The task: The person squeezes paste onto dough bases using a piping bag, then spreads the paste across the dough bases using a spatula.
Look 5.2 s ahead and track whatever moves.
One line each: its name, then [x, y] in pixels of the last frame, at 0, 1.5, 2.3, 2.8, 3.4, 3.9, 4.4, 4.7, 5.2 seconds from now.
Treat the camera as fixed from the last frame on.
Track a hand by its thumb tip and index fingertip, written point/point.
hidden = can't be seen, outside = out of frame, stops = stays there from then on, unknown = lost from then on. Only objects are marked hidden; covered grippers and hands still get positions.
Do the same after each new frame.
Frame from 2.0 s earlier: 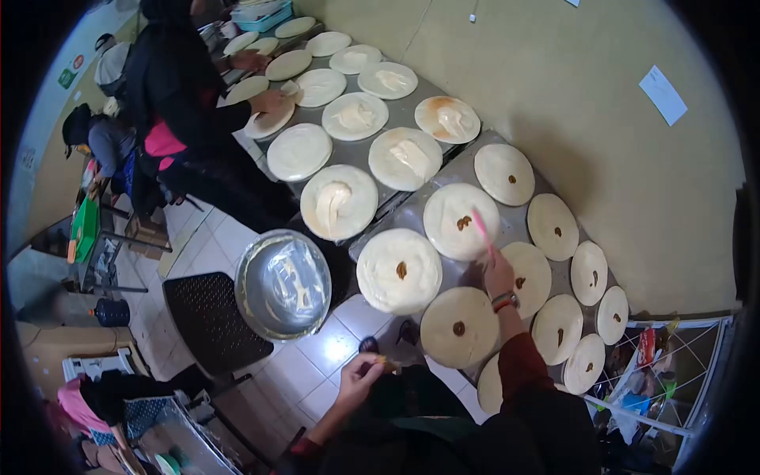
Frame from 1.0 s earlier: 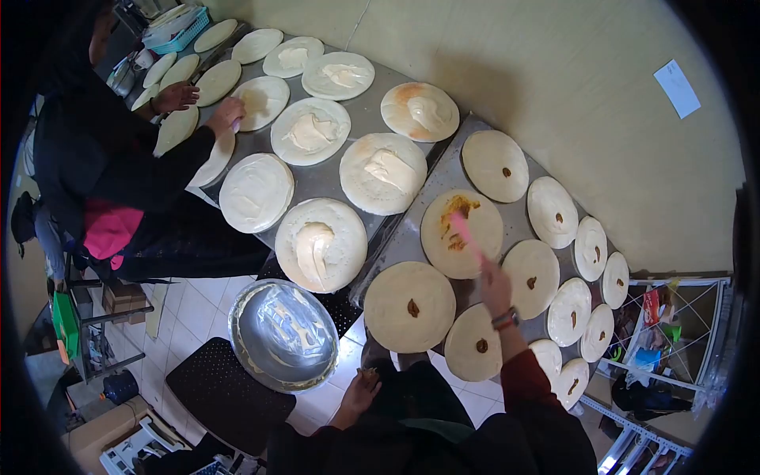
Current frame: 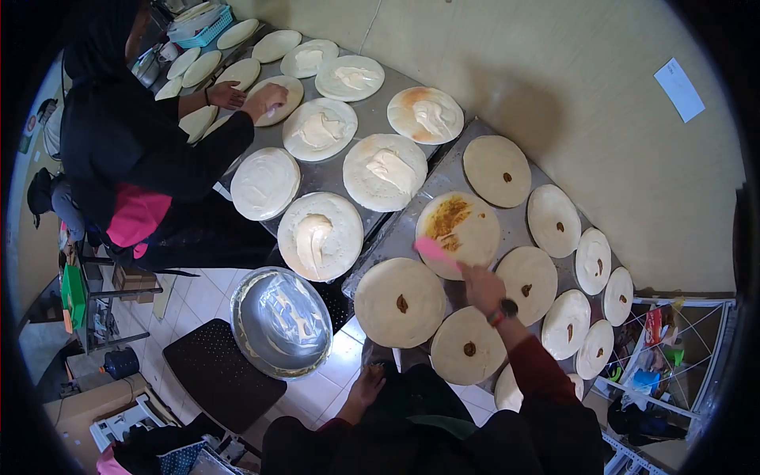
pink spatula: [441, 255] [496, 251] [462, 227] [479, 213] [469, 283] [458, 273] [465, 278] [469, 264] [466, 278]
right hand: [471, 276]/[465, 265] [511, 289]/[511, 268] [493, 261]/[488, 242] [494, 245]/[491, 227] [491, 310]/[489, 297] [482, 295]/[477, 284] [492, 298]/[488, 288] [492, 300]/[487, 279] [485, 315]/[483, 291]

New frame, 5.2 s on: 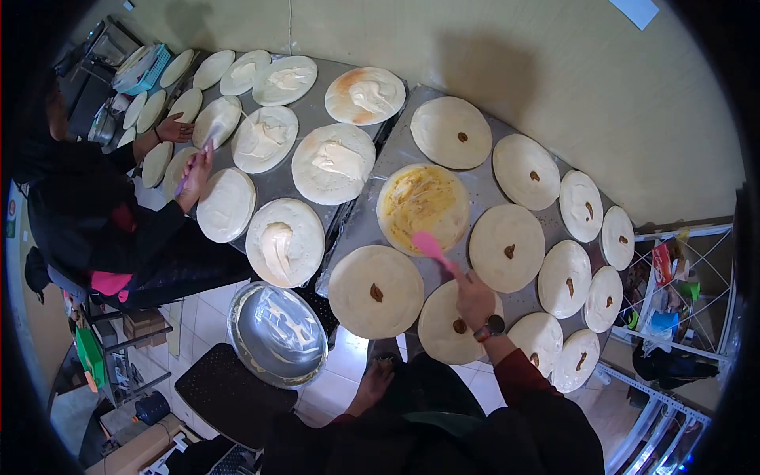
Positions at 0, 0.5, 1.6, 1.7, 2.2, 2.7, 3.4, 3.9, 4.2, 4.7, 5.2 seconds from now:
pink spatula: [436, 253] [483, 214] [469, 204] [437, 225] [452, 179] [477, 241] [451, 242] [441, 182] [438, 177] [415, 264] [377, 278]
small brown piece of food: [386, 363] [385, 366] [387, 366] [386, 365] [385, 365] [381, 364] [380, 367] [380, 367] [381, 364] [375, 359] [358, 359]
left hand: [374, 363]/[382, 362] [374, 363]/[381, 362] [375, 363]/[384, 363] [374, 361]/[385, 361] [374, 362]/[381, 361] [370, 362]/[378, 360] [369, 366]/[375, 363] [368, 365]/[375, 363] [370, 363]/[376, 360] [365, 357]/[372, 354] [350, 363]/[358, 351]
right hand: [465, 288]/[457, 263] [502, 253]/[498, 229] [499, 240]/[491, 221] [475, 247]/[463, 232] [481, 206]/[473, 186] [489, 279]/[486, 262] [478, 272]/[468, 254] [466, 218]/[459, 195] [468, 210]/[457, 191] [446, 298]/[440, 278] [408, 305]/[399, 287]

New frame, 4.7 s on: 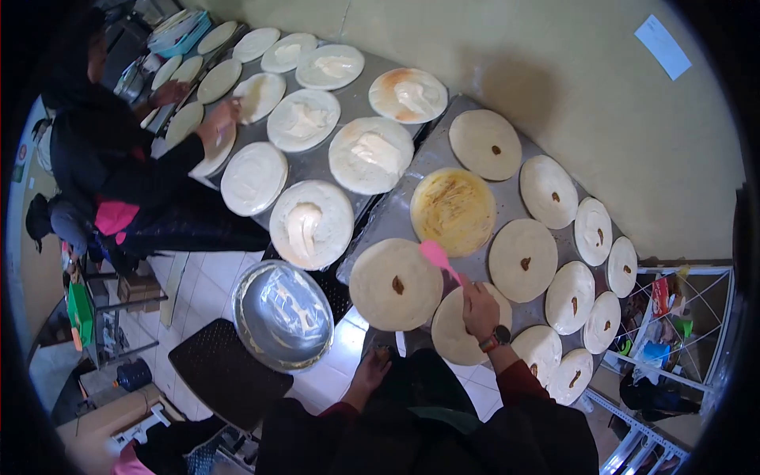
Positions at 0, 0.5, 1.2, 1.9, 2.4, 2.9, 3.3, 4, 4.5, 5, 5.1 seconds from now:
pink spatula: [442, 261] [403, 270] [406, 265] [372, 319] [410, 334] [391, 300] [400, 284] [412, 292] [369, 312] [379, 280] [382, 273]
small brown piece of food: [381, 353] [368, 349] [344, 387] [321, 397] [323, 396] [334, 387] [363, 345] [357, 323] [341, 337] stops
left hand: [372, 349]/[378, 347] [359, 352]/[369, 342] [336, 388]/[344, 381] [313, 397]/[318, 396] [314, 392]/[320, 391] [321, 384]/[329, 382] [351, 344]/[364, 339] [346, 321]/[360, 315] [329, 334]/[341, 328] stops
right hand: [466, 297]/[463, 278] [429, 300]/[422, 282] [417, 296]/[413, 279] [395, 348]/[391, 333] [424, 370]/[421, 351] [412, 337]/[412, 313] [417, 323]/[418, 300] [432, 319]/[431, 305] [397, 336]/[393, 321] [404, 311]/[400, 294] [403, 305]/[398, 289]

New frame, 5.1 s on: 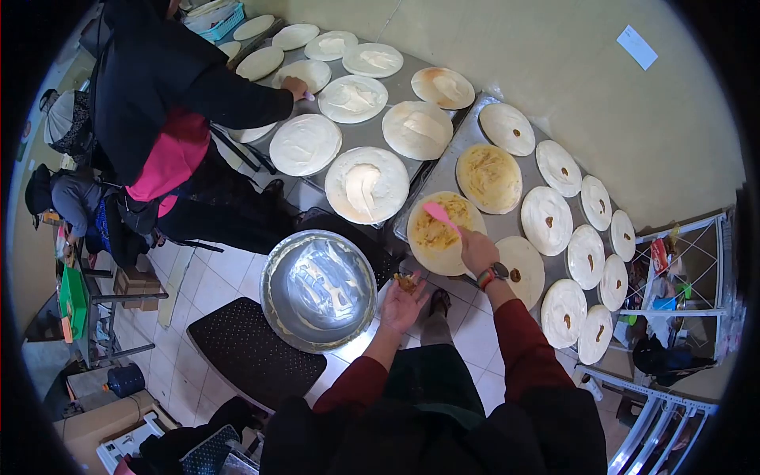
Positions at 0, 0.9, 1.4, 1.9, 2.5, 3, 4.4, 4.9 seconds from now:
pink spatula: [444, 218] [485, 272] [446, 270] [501, 269] [451, 250] [485, 225] [434, 248] [464, 210]
left hand: [394, 281]/[407, 273] [401, 272]/[416, 267] stops
right hand: [464, 246]/[458, 234] [495, 309]/[495, 290] [470, 307]/[470, 284] [499, 310]/[504, 285] [467, 287]/[464, 264] [493, 253]/[491, 239] [458, 272]/[451, 259] [478, 240]/[472, 229]

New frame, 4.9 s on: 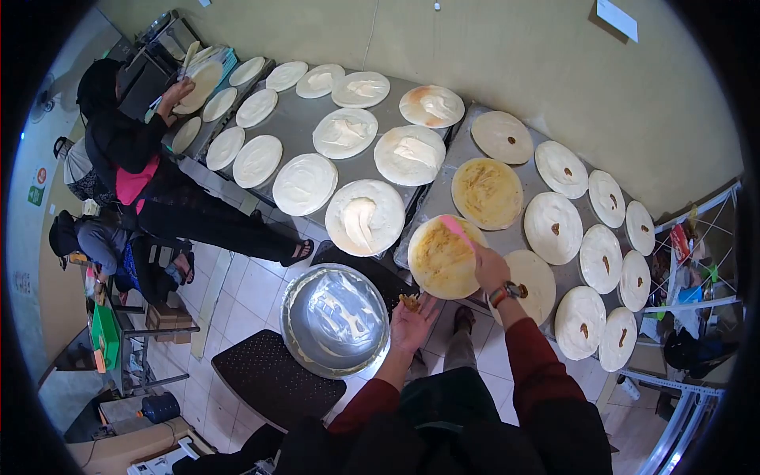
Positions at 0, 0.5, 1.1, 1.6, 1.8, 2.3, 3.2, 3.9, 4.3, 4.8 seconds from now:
pink spatula: [458, 232] [442, 253] [458, 292] [492, 268] [455, 300] [498, 264] [516, 148] [510, 118] [510, 118] [505, 127]
small brown piece of food: [410, 302] [409, 303] [409, 301] [409, 301] [410, 301] [408, 300] hidden hidden hidden [443, 250]
left hand: [400, 300]/[414, 295] [399, 301]/[417, 292] [399, 300]/[419, 291] [399, 300]/[419, 292] [400, 299]/[418, 291] [399, 298]/[419, 292] [407, 353]/[415, 351] [437, 347]/[445, 344] [447, 333]/[453, 331] [436, 243]/[439, 248]
right hand: [475, 261]/[470, 250] [471, 266]/[464, 259] [483, 316]/[479, 304] [503, 306]/[503, 282] [486, 330]/[484, 307] [510, 306]/[505, 281] [522, 165]/[520, 160] [522, 132]/[517, 124] [524, 133]/[517, 125] [524, 139]/[519, 131]

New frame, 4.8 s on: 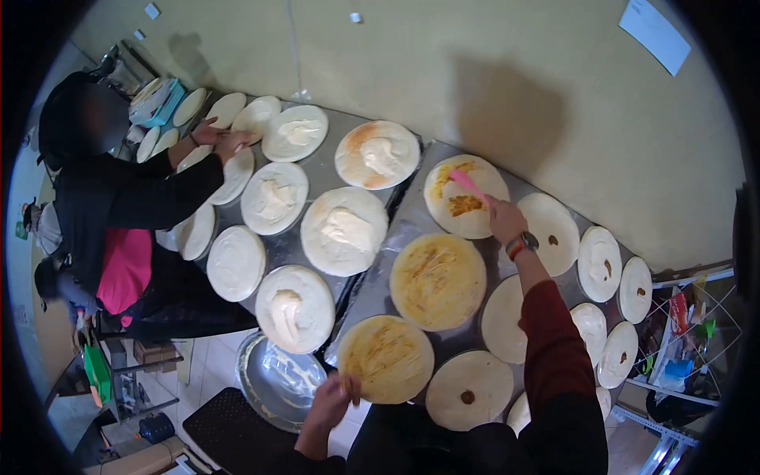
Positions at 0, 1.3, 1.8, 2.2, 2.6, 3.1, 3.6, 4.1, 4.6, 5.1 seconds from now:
pink spatula: [470, 186] [477, 231] [498, 201] [498, 188] [506, 188] [484, 215] [448, 227] [448, 198] [495, 241] [509, 241]
small brown piece of food: [353, 393] hidden [260, 391] hidden hidden hidden hidden hidden hidden hidden
left hand: [343, 389]/[351, 387] [181, 434]/[189, 449] [245, 364]/[251, 376] [332, 415]/[341, 416] [370, 433]/[369, 427] [376, 428]/[371, 423] [363, 419]/[361, 418] [344, 419]/[346, 421] [340, 419]/[345, 418] [363, 430]/[358, 427]
right hand: [496, 204]/[491, 191] [497, 258]/[494, 245] [510, 232]/[506, 214] [509, 220]/[507, 199] [523, 215]/[520, 199] [496, 245]/[493, 232] [474, 247]/[469, 233] [471, 218]/[466, 206] [519, 267]/[515, 254] [523, 271]/[519, 256]

